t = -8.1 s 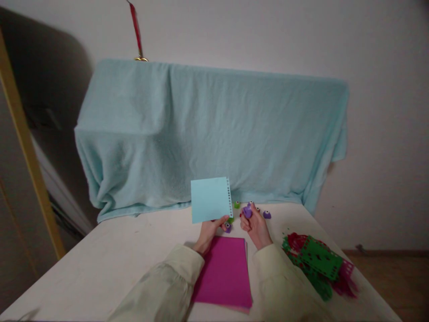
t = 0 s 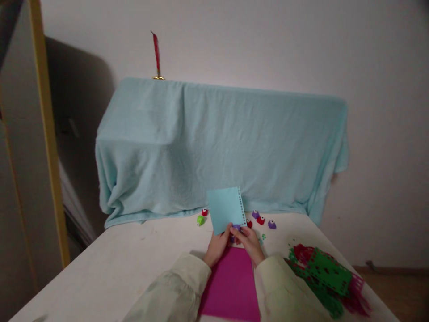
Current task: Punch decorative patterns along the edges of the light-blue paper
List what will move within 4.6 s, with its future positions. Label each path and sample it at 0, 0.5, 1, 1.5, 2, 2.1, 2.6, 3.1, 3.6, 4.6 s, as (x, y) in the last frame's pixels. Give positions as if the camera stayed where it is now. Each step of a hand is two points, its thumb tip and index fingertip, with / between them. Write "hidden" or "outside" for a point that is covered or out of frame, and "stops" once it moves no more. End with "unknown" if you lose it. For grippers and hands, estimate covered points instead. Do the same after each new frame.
right hand: (233, 229)/(231, 232) (233, 229)/(233, 225) stops

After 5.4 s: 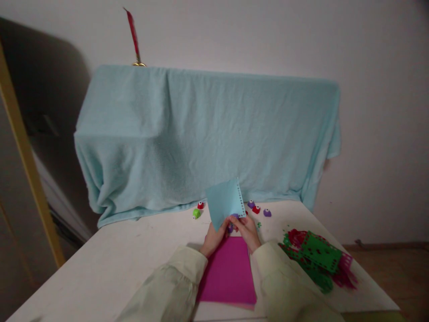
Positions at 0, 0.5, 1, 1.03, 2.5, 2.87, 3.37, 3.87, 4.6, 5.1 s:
purple craft punch: (235, 216) (232, 217) (234, 218) (235, 217) (244, 216) (243, 218) (236, 221) (239, 219) (243, 217) (242, 217)
right hand: (231, 216)/(231, 218) (229, 217)/(228, 219) (236, 212)/(231, 217) (237, 212)/(231, 218) (248, 209)/(238, 218) (245, 210)/(238, 217) (238, 213)/(235, 221) unknown

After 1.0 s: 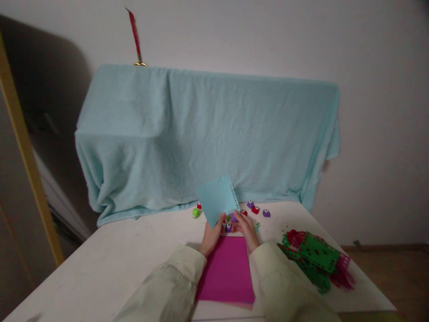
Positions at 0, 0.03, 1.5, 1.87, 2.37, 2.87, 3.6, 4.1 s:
purple craft punch: (233, 218) (235, 217) (243, 216) (242, 218) (236, 221) (238, 220) (242, 217) (241, 218)
right hand: (235, 212)/(230, 217) (236, 212)/(231, 218) (247, 210)/(237, 218) (244, 211)/(237, 218) (237, 213)/(234, 221) unknown

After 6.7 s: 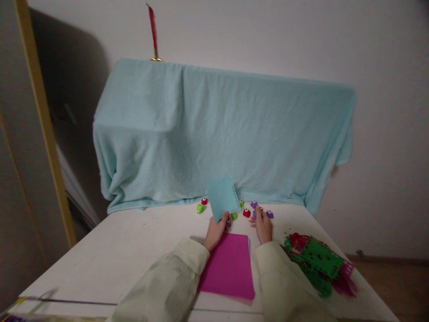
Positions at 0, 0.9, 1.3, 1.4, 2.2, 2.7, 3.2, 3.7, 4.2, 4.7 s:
light-blue paper sheet: (223, 198) (224, 196) (224, 196) (224, 197) (227, 199) (228, 199) (227, 198) (231, 197) (238, 195) (226, 198)
purple craft punch: (255, 215) (252, 209) (247, 212) (246, 212) (248, 219) (249, 219) (251, 218) (257, 218) (261, 218) (258, 218)
right hand: (257, 208)/(253, 214) (249, 209)/(248, 204) (242, 213)/(246, 205) (242, 213)/(245, 206) (238, 215)/(235, 216) (238, 213)/(237, 217) (243, 211)/(241, 214) (248, 210)/(247, 210) (255, 209)/(254, 210) (251, 210)/(251, 209)

